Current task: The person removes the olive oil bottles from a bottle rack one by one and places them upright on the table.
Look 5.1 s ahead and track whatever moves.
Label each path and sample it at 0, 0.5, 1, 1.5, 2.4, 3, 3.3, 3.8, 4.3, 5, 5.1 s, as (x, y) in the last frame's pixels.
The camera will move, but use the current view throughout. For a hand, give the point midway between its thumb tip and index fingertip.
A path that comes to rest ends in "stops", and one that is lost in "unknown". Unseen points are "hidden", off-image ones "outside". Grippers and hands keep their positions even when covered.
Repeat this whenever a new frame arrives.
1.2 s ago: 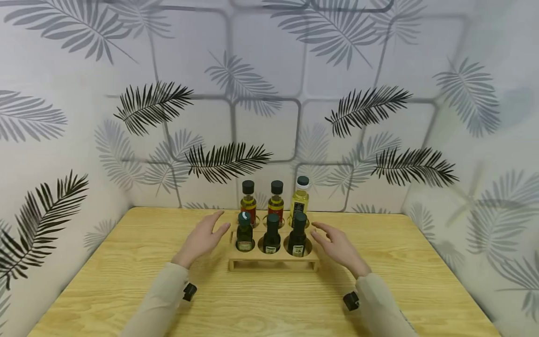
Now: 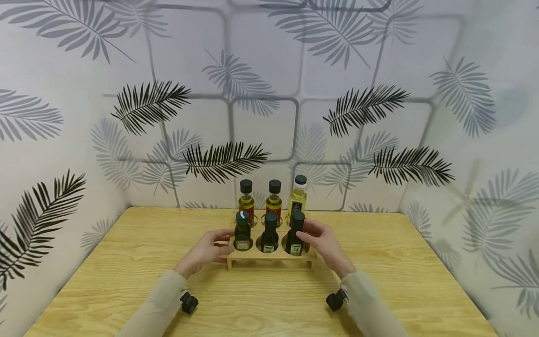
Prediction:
small dark olive oil bottle: (296, 234) (296, 234) (297, 234) (306, 221) (326, 210) (331, 212) stops
right hand: (296, 222) (292, 223) (294, 219) (304, 208) (321, 197) (326, 199) (326, 201) (326, 201) (326, 200) (330, 194) (330, 194)

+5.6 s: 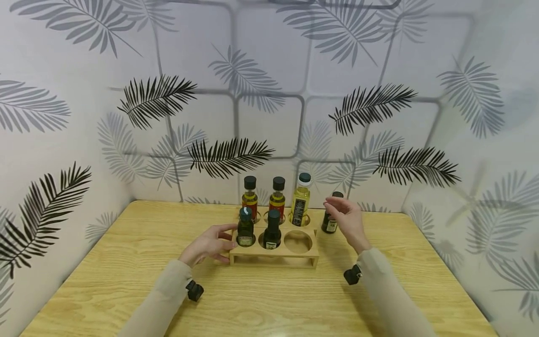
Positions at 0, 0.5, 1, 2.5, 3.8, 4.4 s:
small dark olive oil bottle: (273, 230) (273, 230) (273, 230) (272, 230) (285, 219) (301, 217)
right hand: (322, 199) (304, 211) (287, 218) (271, 221) (286, 206) (299, 205)

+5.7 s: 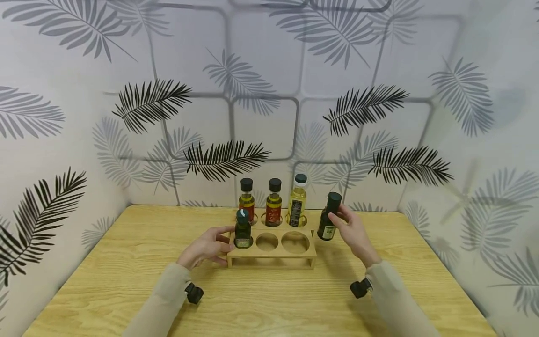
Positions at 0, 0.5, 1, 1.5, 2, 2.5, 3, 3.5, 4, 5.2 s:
small dark olive oil bottle: (329, 217) (341, 218) (346, 219) (351, 219) stops
right hand: (325, 205) (338, 204) (343, 204) (350, 205) (350, 203) (352, 202) (352, 202) (353, 203) (357, 208) (311, 220)

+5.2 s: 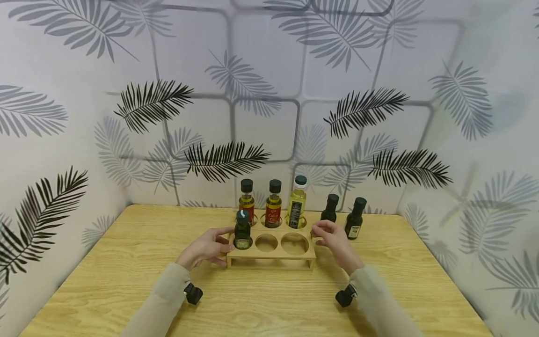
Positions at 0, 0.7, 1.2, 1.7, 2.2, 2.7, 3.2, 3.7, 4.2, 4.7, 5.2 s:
green olive oil bottle with blue-white cap: (242, 230) (242, 230) (242, 230) (242, 230) (242, 230) (242, 230) (242, 230) (246, 227) (248, 227) (254, 221) (266, 220)
right hand: (310, 221) (290, 222) (271, 226) (259, 225) (248, 223) (245, 224) (245, 222) (247, 219) (249, 217) (256, 213) (268, 210)

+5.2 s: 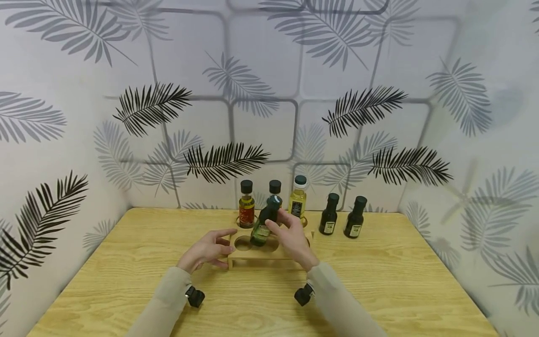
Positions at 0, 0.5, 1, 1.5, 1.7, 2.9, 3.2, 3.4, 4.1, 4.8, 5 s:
green olive oil bottle with blue-white cap: (266, 221) (279, 221) (288, 224) (309, 223) (315, 221) (342, 223) (350, 223) (354, 222) (370, 225) (377, 224) (378, 224)
right hand: (269, 211) (280, 211) (290, 213) (311, 211) (315, 210) (339, 210) (348, 210) (351, 211) (366, 211) (372, 211) (372, 210)

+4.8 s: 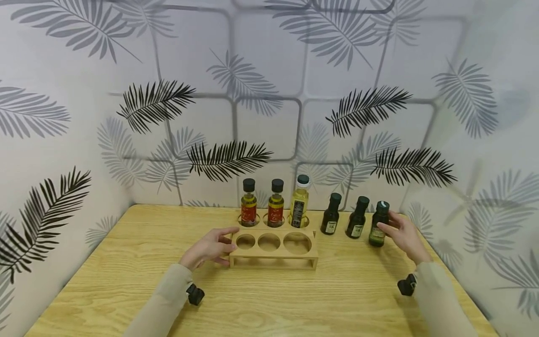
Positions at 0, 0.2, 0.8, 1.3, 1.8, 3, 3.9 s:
right hand: (374, 211) (374, 211) (379, 209) (383, 207) (376, 204) (385, 209) (357, 213)

